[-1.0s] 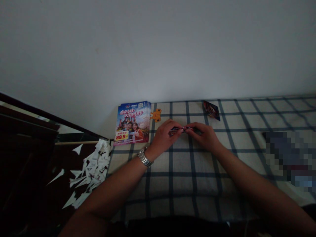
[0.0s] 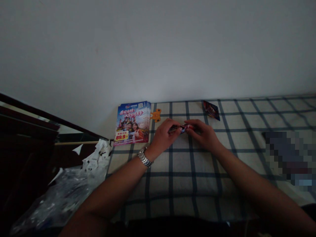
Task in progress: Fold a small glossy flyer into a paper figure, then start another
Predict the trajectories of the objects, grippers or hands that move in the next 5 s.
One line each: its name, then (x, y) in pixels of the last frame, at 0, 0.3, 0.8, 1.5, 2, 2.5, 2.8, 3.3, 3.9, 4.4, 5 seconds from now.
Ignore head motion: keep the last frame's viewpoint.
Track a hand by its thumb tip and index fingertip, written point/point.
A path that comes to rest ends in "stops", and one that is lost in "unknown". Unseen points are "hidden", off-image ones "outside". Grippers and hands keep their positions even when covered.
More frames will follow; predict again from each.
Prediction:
left hand: (181, 129)/(180, 127) (185, 136)/(185, 127) (180, 128)/(181, 127) (180, 129)/(181, 127) (182, 131)/(183, 125) stops
right hand: (187, 131)/(185, 124) (188, 129)/(185, 123) (186, 132)/(184, 123) (186, 132)/(184, 126) (191, 123)/(186, 123) (191, 122)/(186, 124) (191, 125)/(187, 123) (189, 127)/(188, 123) (186, 132)/(185, 126) (186, 131)/(185, 130) (186, 132)/(186, 131)

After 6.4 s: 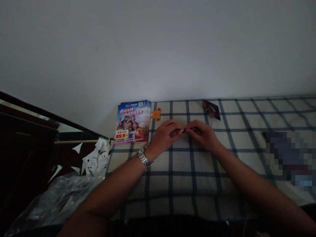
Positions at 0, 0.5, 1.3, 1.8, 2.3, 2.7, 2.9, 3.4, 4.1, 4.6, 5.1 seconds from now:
folded glossy flyer paper boat: (183, 130) (183, 130) (182, 128) (181, 128) (180, 126) (180, 125) (181, 124) (181, 126) (182, 125) stops
left hand: (182, 131)/(182, 131) (182, 130)/(182, 130) (181, 129)/(181, 129) (180, 127)/(180, 128) (178, 125)/(177, 126) (177, 124)/(178, 122) (178, 126)/(180, 121) (180, 130)/(183, 122) (181, 128)/(182, 124) (179, 126)/(180, 126) (182, 129)/(182, 123)
right hand: (187, 131)/(186, 131) (187, 130)/(185, 129) (187, 130)/(184, 128) (187, 129)/(185, 128) (189, 128)/(185, 126) (190, 125)/(187, 125) (191, 124)/(189, 124) (192, 123)/(189, 120) (192, 122)/(189, 122) (187, 128)/(189, 126) (188, 128)/(190, 129)

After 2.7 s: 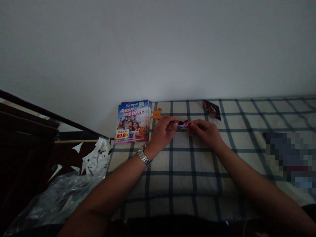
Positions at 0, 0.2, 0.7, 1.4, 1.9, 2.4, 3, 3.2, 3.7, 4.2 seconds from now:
left hand: (177, 124)/(178, 122) (178, 125)/(180, 121) (180, 130)/(183, 122) (182, 128)/(182, 124) (180, 126)/(180, 126) (182, 129)/(182, 123) (184, 131)/(185, 126) stops
right hand: (190, 125)/(187, 125) (192, 124)/(189, 124) (192, 123)/(189, 120) (193, 122)/(190, 122) (187, 128)/(189, 126) (188, 128)/(190, 129) (188, 128)/(189, 128) (187, 129)/(189, 127) (187, 131)/(187, 125) (186, 132)/(187, 126)

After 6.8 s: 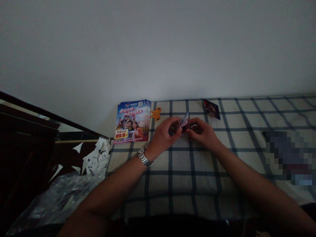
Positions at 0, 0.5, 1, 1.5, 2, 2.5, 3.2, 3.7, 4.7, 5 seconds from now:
left hand: (181, 130)/(181, 122) (182, 130)/(183, 124) (182, 129)/(183, 125) (183, 130)/(182, 122) (179, 126)/(179, 124) (177, 125)/(177, 125) stops
right hand: (186, 131)/(187, 125) (186, 130)/(187, 125) (187, 130)/(188, 125) (188, 128)/(188, 123) (191, 125)/(191, 121) (193, 123)/(191, 118) (193, 121)/(194, 118) (193, 122)/(194, 118) (211, 115)/(213, 107) (212, 116)/(212, 108)

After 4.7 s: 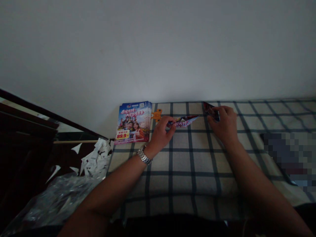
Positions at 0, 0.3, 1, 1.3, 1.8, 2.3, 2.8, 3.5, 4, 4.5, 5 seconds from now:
folded glossy flyer paper boat: (183, 122) (183, 122) (183, 127) (184, 127) (181, 129) (182, 129) (182, 128) (178, 128) (180, 129) (182, 130) (184, 131)
folded glossy flyer paper boat: (211, 111) (211, 111) (198, 113) (196, 115) (194, 117) (192, 121) (192, 121) (186, 125) (185, 133) (184, 133) (187, 124)
left hand: (175, 125)/(175, 123) (176, 125)/(175, 124) (177, 126)/(177, 124) (177, 127)/(178, 124) (176, 126)/(177, 121) (180, 128)/(182, 124) (180, 129)/(182, 121) (181, 128)/(182, 123) (182, 130)/(184, 130) (176, 127)/(185, 128) (177, 125)/(178, 122)
right hand: (210, 117)/(212, 109) (211, 118)/(211, 110) (204, 116)/(204, 112) (200, 119)/(200, 113) (196, 123)/(196, 116) (193, 126)/(193, 118) (194, 127)/(192, 117) (196, 129)/(190, 123) (195, 127)/(191, 119) (194, 127)/(194, 124) (198, 121)/(200, 119)

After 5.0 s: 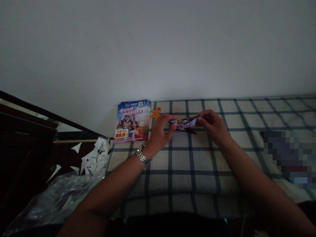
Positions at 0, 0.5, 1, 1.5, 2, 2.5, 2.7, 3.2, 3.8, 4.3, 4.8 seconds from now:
folded glossy flyer paper boat: (187, 122) (186, 124) (186, 120) (190, 117) (190, 117) (187, 119) (186, 120) (185, 121) stops
left hand: (176, 124)/(177, 120) (175, 122)/(176, 122) (172, 121)/(173, 116) (171, 125)/(174, 121) (175, 126)/(177, 122) (176, 126)/(173, 110) (176, 126)/(176, 111) (176, 126)/(177, 118) (175, 126)/(175, 120) (176, 127)/(177, 122) (177, 128)/(177, 118)
right hand: (198, 119)/(200, 117) (194, 124)/(195, 117) (196, 122)/(197, 119) (198, 118)/(201, 117) (198, 118)/(200, 116) (196, 119)/(198, 118) (195, 120)/(196, 118) (193, 122)/(192, 117) (191, 126)/(188, 119) (192, 125)/(189, 122) (195, 123)/(193, 123)

